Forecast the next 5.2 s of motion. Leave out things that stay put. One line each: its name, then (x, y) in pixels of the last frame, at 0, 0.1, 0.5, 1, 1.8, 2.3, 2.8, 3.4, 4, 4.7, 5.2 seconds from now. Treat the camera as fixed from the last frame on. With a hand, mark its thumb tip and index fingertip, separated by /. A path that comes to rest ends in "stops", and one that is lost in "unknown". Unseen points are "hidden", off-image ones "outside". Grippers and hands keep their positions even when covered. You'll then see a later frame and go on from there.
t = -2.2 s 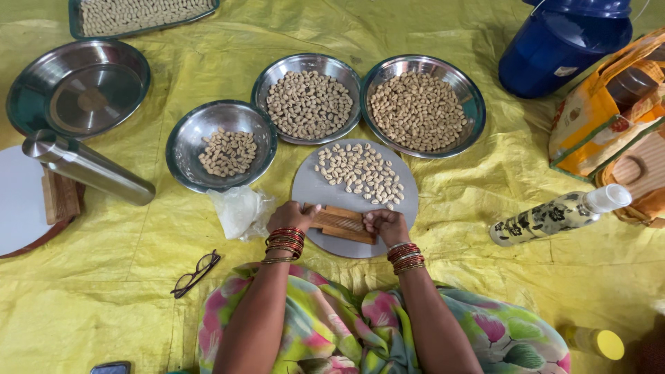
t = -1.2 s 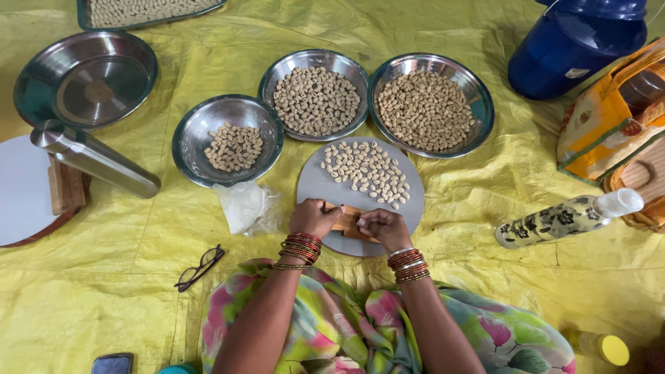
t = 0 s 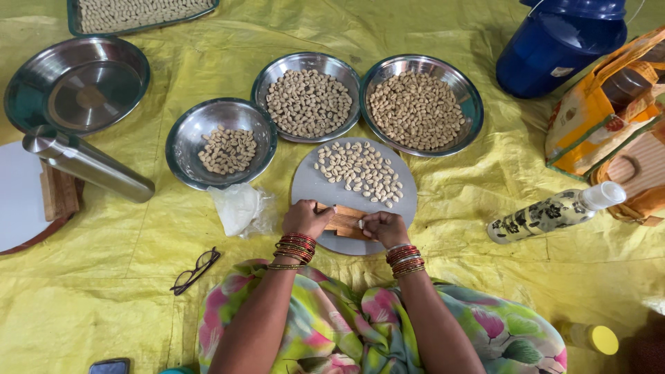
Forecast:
small dough piece: (362, 223) (362, 223) (364, 223) (366, 224) (398, 207) (391, 205) (391, 205) (391, 205) (391, 205) hidden hidden
small dough piece: hidden hidden hidden hidden hidden hidden hidden hidden (363, 213) (377, 206) (374, 210)
lump of pale dough: hidden hidden hidden hidden hidden (319, 208) (340, 212) (347, 224) (335, 227) hidden hidden
left hand: (336, 210)/(317, 216) (335, 209)/(317, 215) (335, 210)/(318, 214) (334, 210)/(313, 218) (328, 216)/(304, 222) (334, 215)/(331, 204) (346, 210)/(351, 208) (345, 221)/(353, 222) (343, 217)/(343, 221) (316, 203)/(325, 208) (311, 208)/(305, 210)
right hand: (367, 223)/(365, 220) (368, 223)/(366, 221) (374, 224)/(371, 223) (373, 218)/(370, 219) (403, 210)/(402, 204) (391, 207)/(391, 200) (347, 226)/(344, 212) (359, 223)/(351, 216) (365, 215)/(362, 212) (381, 205)/(382, 202) (381, 204)/(374, 208)

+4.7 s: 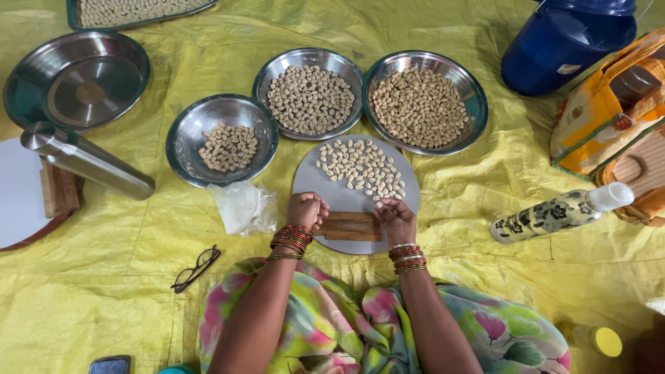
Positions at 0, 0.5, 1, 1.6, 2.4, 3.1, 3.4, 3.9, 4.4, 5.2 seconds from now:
small dough piece: (378, 205) (375, 209) (375, 212) hidden hidden (358, 221) (358, 220) (362, 221) (366, 222) (360, 218)
left hand: (316, 202)/(325, 207) (311, 206)/(305, 209) (309, 218)/(290, 202) (332, 208)/(313, 218) (341, 209)/(326, 210) (341, 210)/(325, 214) (339, 210)/(322, 212) (339, 210)/(322, 212) (339, 210)/(321, 212) (337, 209)/(318, 220)
right hand: (382, 204)/(383, 201) (382, 203)/(375, 207) (374, 210)/(368, 207) (375, 212)/(370, 210) (364, 220)/(361, 216) (364, 220)/(361, 215) (364, 220)/(362, 218) (370, 220)/(367, 218) (372, 221)/(371, 220) (363, 220)/(366, 216)

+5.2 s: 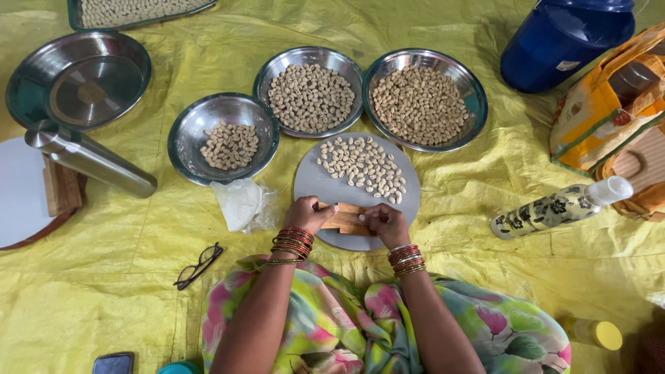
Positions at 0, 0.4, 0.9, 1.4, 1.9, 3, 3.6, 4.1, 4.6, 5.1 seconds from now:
small dough piece: (362, 217) (371, 220) (381, 210) (392, 200) stops
lump of pale dough: hidden hidden hidden (316, 212) (337, 210) (345, 228) (334, 218) (324, 210) hidden hidden
left hand: (338, 208)/(319, 219) (334, 209)/(317, 216) (317, 219)/(298, 215) (326, 224)/(324, 214) (351, 210)/(349, 205) (352, 217)/(352, 222) (336, 222)/(337, 207) (333, 213)/(337, 214) (332, 232)/(329, 211) (336, 242)/(328, 221)
right hand: (364, 219)/(367, 215) (375, 216)/(371, 216) (390, 210)/(388, 206) (401, 201)/(398, 195) (349, 227)/(346, 217) (361, 222)/(355, 218) (366, 216)/(362, 212) stops

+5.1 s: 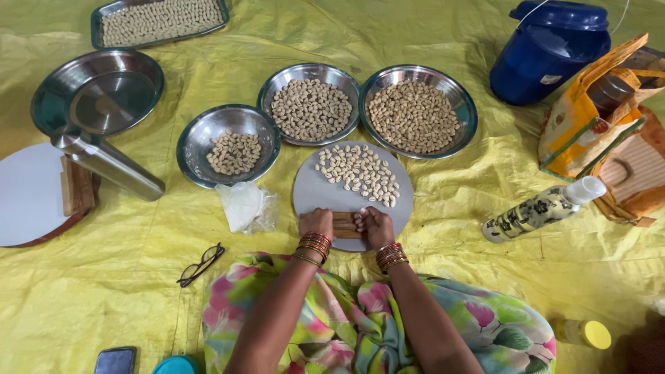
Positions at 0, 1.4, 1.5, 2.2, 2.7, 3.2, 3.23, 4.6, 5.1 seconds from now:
flat wooden paddle: (344, 224) (361, 229) (356, 229) (346, 228) (333, 226) (333, 226) (333, 226) (344, 222) (353, 222)
small dough piece: hidden hidden hidden hidden hidden hidden hidden (367, 217) (391, 216)
left hand: (333, 239)/(326, 220) (340, 225)/(340, 224) (340, 236)/(336, 227) (332, 223)/(331, 224) (320, 269)/(318, 264) (299, 261)/(297, 255) (298, 261)/(296, 255) (323, 226)/(319, 214) (325, 229)/(308, 209)
right hand: (363, 212)/(356, 215) (375, 214)/(369, 207) (373, 216)/(365, 208) (352, 223)/(345, 219) (353, 220)/(347, 219) (355, 219)/(348, 218) (355, 219)/(348, 218) (374, 210)/(367, 208) (390, 217)/(387, 220)

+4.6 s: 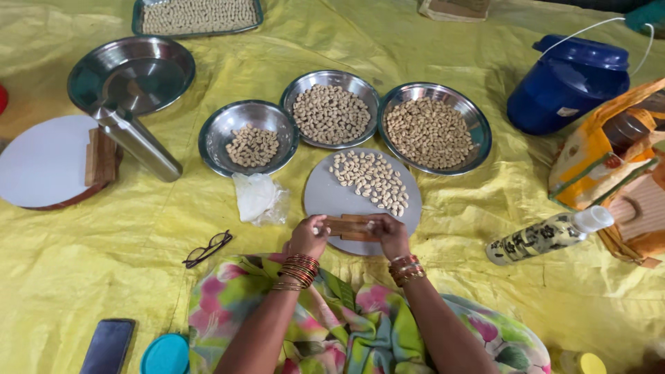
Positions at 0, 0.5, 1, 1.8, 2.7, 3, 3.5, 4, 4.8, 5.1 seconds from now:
small dough piece: (371, 224) (396, 226) (380, 227) (354, 229) (348, 230) (376, 216) (381, 217) (386, 218) (366, 225) (362, 225)
left hand: (327, 229)/(324, 217) (329, 232)/(314, 211) (326, 233)/(318, 221) (344, 231)/(343, 234) (344, 230)/(343, 233) (332, 225)/(332, 223) (322, 220)/(322, 228) (330, 234)/(309, 219) (338, 219)/(331, 230) (337, 217)/(328, 230)
right hand: (379, 218)/(372, 216) (394, 228)/(391, 230) (379, 226)/(377, 224) (359, 234)/(354, 222) (356, 232)/(355, 227) (383, 215)/(379, 212) (384, 217)/(384, 214) (387, 217)/(382, 217) (367, 225)/(365, 222) (363, 227)/(361, 223)

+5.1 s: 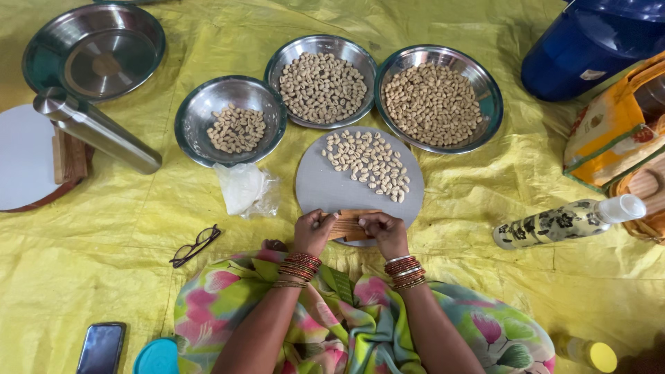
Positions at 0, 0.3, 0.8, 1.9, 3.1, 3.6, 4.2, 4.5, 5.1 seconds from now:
lump of pale dough: hidden hidden hidden hidden hidden (337, 248) (344, 235) (344, 235) hidden
left hand: (335, 215)/(326, 229) (335, 216)/(329, 227) (334, 217)/(330, 226) (326, 209)/(316, 230) (339, 226)/(338, 210) (344, 231)/(344, 207) (344, 222)/(342, 213) (345, 224)/(337, 216) (326, 214)/(325, 204)
right hand: (364, 223)/(362, 219) (364, 224)/(364, 218) (368, 224)/(368, 220) (373, 221)/(373, 220) (365, 222)/(362, 206) (350, 239)/(343, 228) (351, 235)/(348, 226) (348, 235)/(349, 226) (396, 211)/(396, 203)

